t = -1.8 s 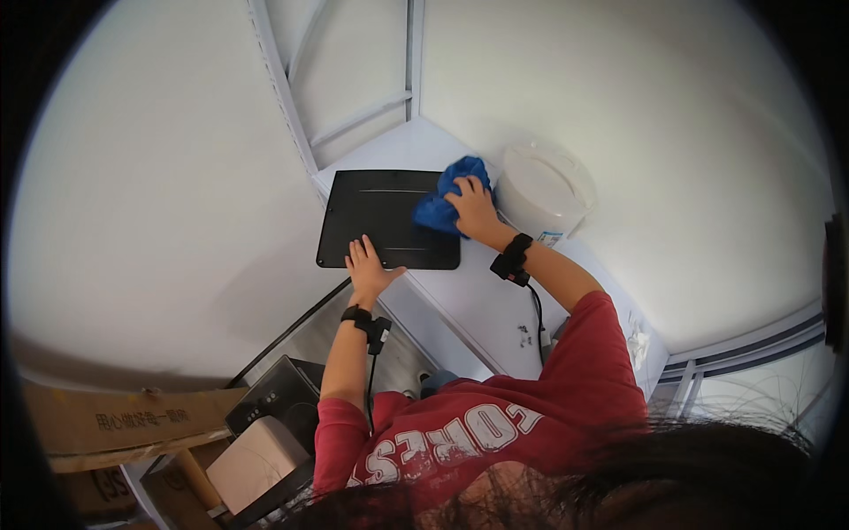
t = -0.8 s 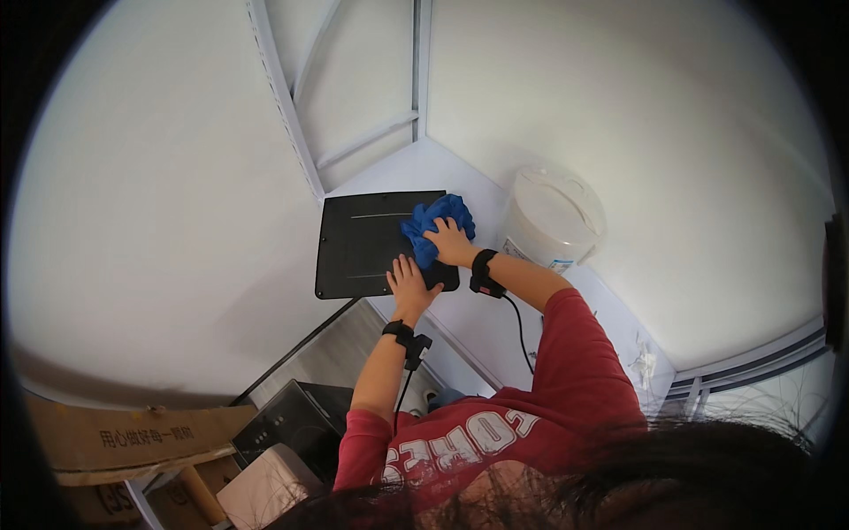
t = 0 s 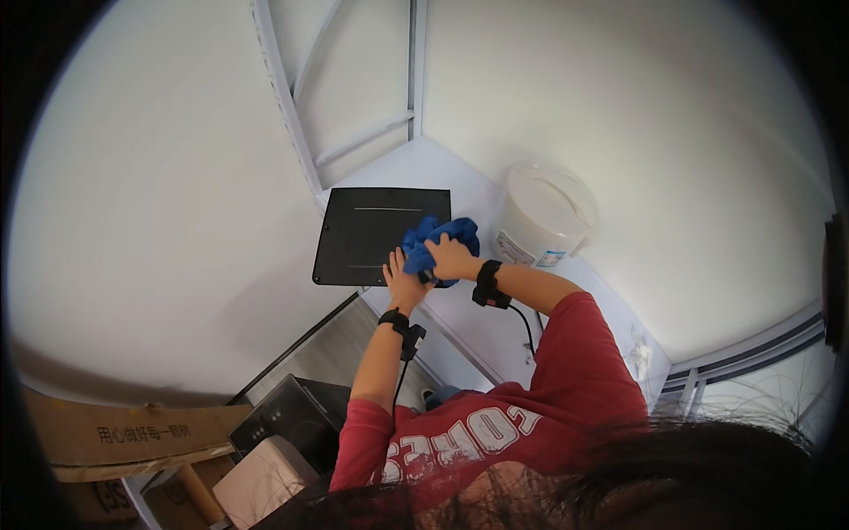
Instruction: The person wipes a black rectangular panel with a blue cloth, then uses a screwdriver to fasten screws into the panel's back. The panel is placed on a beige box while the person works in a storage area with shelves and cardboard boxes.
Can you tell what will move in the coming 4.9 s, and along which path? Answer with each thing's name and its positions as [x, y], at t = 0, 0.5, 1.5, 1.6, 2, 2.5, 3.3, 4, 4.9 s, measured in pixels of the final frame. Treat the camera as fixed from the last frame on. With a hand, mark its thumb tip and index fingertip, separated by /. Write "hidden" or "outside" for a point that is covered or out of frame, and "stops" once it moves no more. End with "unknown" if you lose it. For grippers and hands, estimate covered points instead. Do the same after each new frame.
black rectangular panel: [383, 236] [374, 237] [379, 243] [380, 244] [375, 241] [380, 241] [405, 191] [455, 237] [456, 231]
blue cloth: [440, 244] [429, 245] [436, 219] [434, 224] [422, 237] [447, 188] [453, 145] [428, 174] [448, 137]
left hand: [435, 282]/[407, 252] [410, 289]/[399, 263] [407, 292]/[401, 261] [402, 295]/[401, 263] [398, 289]/[403, 262] [388, 271]/[393, 252] [374, 218]/[356, 204] [414, 208]/[380, 187] [410, 218]/[381, 171]
right hand: [432, 270]/[426, 244] [425, 280]/[410, 255] [444, 240]/[428, 216] [443, 249]/[423, 228] [429, 266]/[413, 238] [454, 203]/[472, 168] [458, 165]/[480, 117] [426, 208]/[445, 142] [423, 179]/[404, 154]

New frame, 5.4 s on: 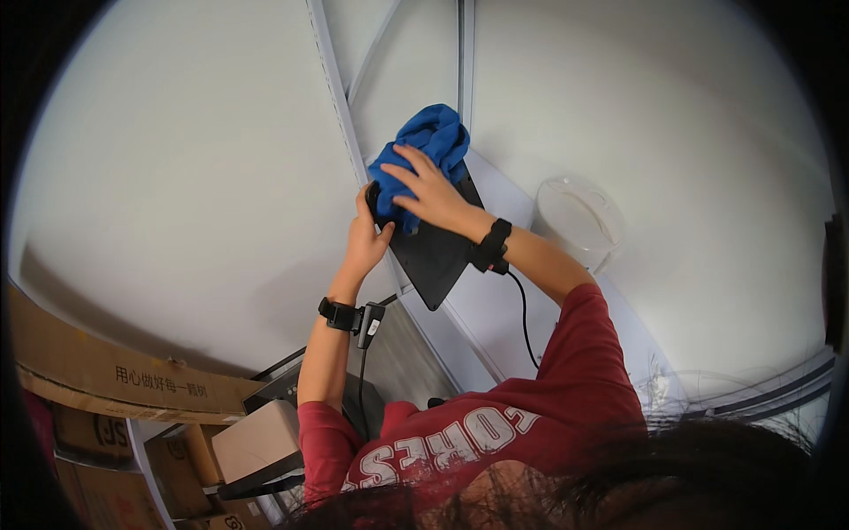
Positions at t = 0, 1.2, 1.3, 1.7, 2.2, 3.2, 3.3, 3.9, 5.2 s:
black rectangular panel: [432, 244] [424, 176] [418, 172] [425, 178] [412, 151] [401, 177] [401, 177] [357, 127] [388, 240]
blue cloth: [419, 156] [450, 234] [438, 235] [437, 258] [432, 209] [476, 143] [467, 147] [424, 191] [381, 147]
left hand: [389, 222]/[369, 183] [427, 237]/[419, 216] [420, 234]/[409, 206] [414, 231]/[409, 227] [375, 197]/[364, 207] [357, 204]/[355, 211] [358, 202]/[356, 210] [323, 191]/[331, 192] [370, 211]/[349, 193]
right hand: [398, 199]/[385, 168] [436, 238]/[463, 201] [424, 243]/[450, 199] [418, 272]/[434, 229] [421, 231]/[430, 186] [465, 165]/[465, 121] [457, 172]/[452, 129] [424, 216]/[422, 175] [402, 164]/[360, 145]

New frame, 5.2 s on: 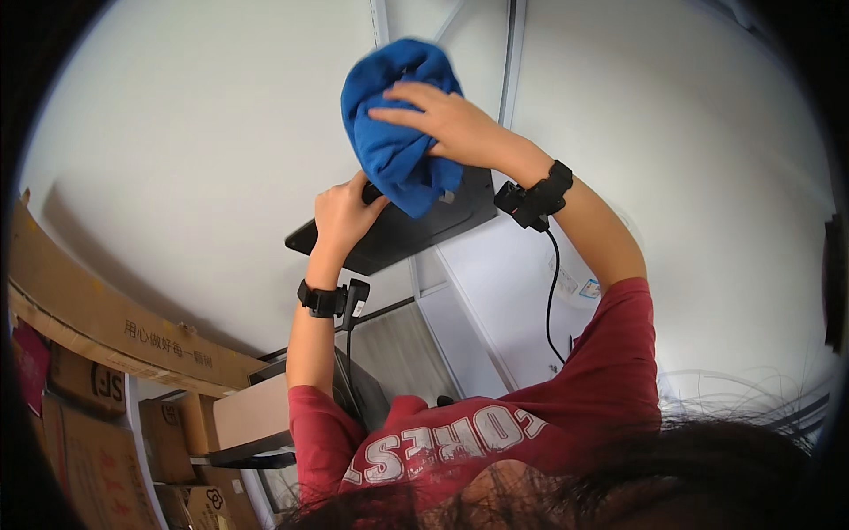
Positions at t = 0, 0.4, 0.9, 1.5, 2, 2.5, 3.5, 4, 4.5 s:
black rectangular panel: [402, 228] [390, 223] [401, 210] [379, 215] [386, 213] [380, 211] [430, 96] [425, 95] [450, 116]
blue cloth: [401, 122] [399, 168] [422, 172] [381, 171] [389, 171] [381, 169] [345, 192] [459, 219] [425, 138]
left hand: [386, 195]/[366, 173] [382, 190]/[355, 164] [389, 191]/[354, 133] [363, 191]/[356, 166] [364, 190]/[356, 160] [356, 193]/[348, 157] [355, 188]/[322, 186] [472, 229]/[454, 199] [406, 142]/[373, 124]
right hand: [423, 144]/[377, 117] [433, 163]/[391, 134] [439, 164]/[415, 148] [438, 144]/[412, 121] [419, 158]/[410, 138] [421, 153]/[419, 140] [505, 73]/[526, 82] [508, 79]/[531, 84] [537, 96]/[552, 100]

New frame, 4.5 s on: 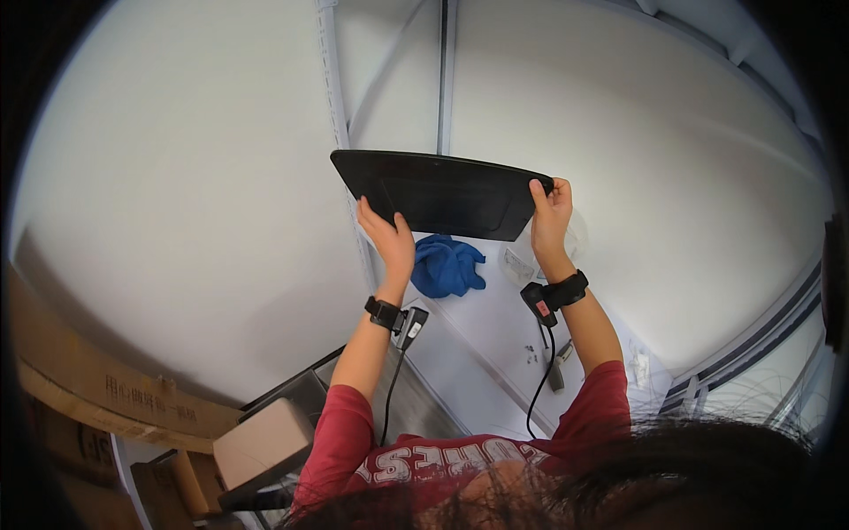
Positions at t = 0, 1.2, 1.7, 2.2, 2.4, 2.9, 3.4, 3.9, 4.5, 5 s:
black rectangular panel: [446, 195] [402, 284] [353, 350] [340, 333] [331, 341] [333, 338] stops
left hand: [398, 214]/[365, 197] [352, 308]/[318, 313] [306, 375]/[278, 387] [290, 369]/[274, 378] [283, 369]/[264, 383] [283, 368]/[267, 380] [286, 367]/[271, 376] [288, 353]/[257, 370] [295, 355]/[264, 379] [294, 358]/[264, 382]
right hand: [531, 180]/[543, 182] [478, 205]/[480, 195] [380, 284]/[381, 277] [357, 280]/[358, 269] [356, 279]/[357, 271] [359, 278]/[360, 270] [357, 273]/[358, 267] [350, 274]/[357, 260] [358, 280]/[365, 268] [357, 282]/[364, 270]

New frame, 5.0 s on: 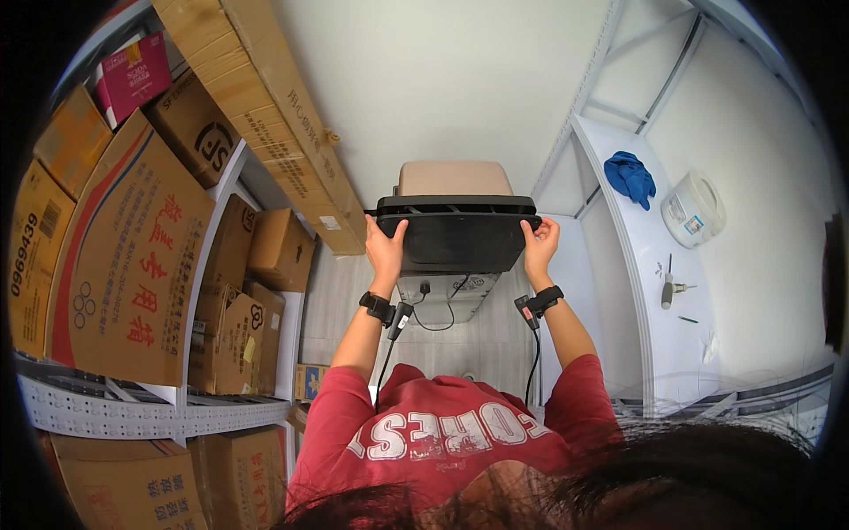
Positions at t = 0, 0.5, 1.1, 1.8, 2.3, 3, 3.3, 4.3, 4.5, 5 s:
left hand: [405, 219]/[367, 215] [401, 220]/[373, 214] [395, 222]/[372, 216] [394, 223]/[375, 219] [403, 213]/[378, 199] [461, 222]/[461, 185] [496, 228]/[505, 195] [464, 288]/[481, 269] [460, 293]/[471, 272] [441, 291]/[452, 272]
right hand: [523, 222]/[539, 219] [528, 218]/[544, 216] [524, 214]/[540, 211] [521, 217]/[537, 214] [520, 216]/[539, 213] [513, 215]/[529, 198] [511, 219]/[528, 199] [488, 272]/[516, 251] [481, 272]/[507, 258] [470, 271]/[509, 272]

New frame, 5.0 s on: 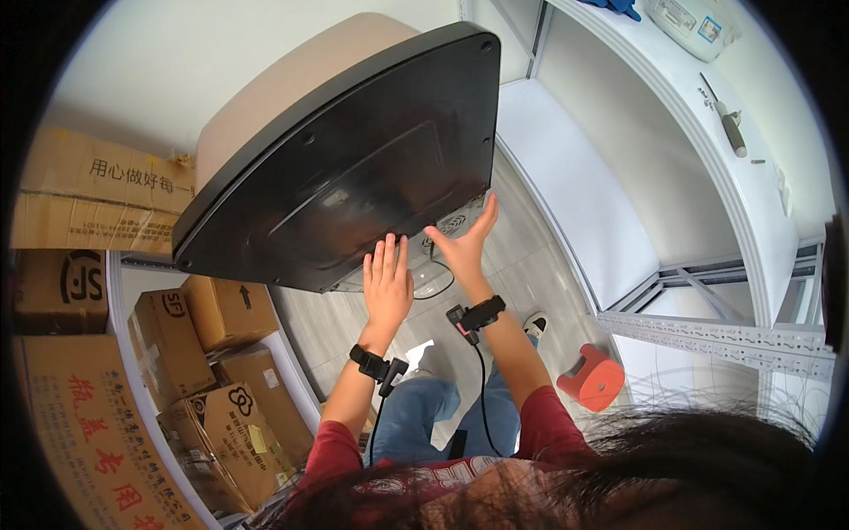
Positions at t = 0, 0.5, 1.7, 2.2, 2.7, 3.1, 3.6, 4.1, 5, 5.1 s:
black rectangular panel: [365, 179] [387, 176] [414, 182] [406, 177] [405, 168] [406, 172] [371, 191] stops
left hand: [403, 271]/[402, 239] [361, 301]/[338, 282] [329, 286]/[302, 272] [308, 282]/[260, 272] [289, 252]/[250, 236] [288, 257]/[226, 254] [491, 188]/[490, 164] [731, 175]/[734, 162] [693, 112]/[699, 111] [693, 111]/[699, 110]
right hand: [428, 222]/[489, 191] [394, 263]/[396, 236] [368, 295]/[344, 276] [349, 291]/[320, 276] [324, 263]/[290, 247] [341, 263]/[313, 239] [523, 205]/[512, 169] [732, 186]/[739, 168] [724, 145]/[735, 140] [726, 145]/[736, 139]

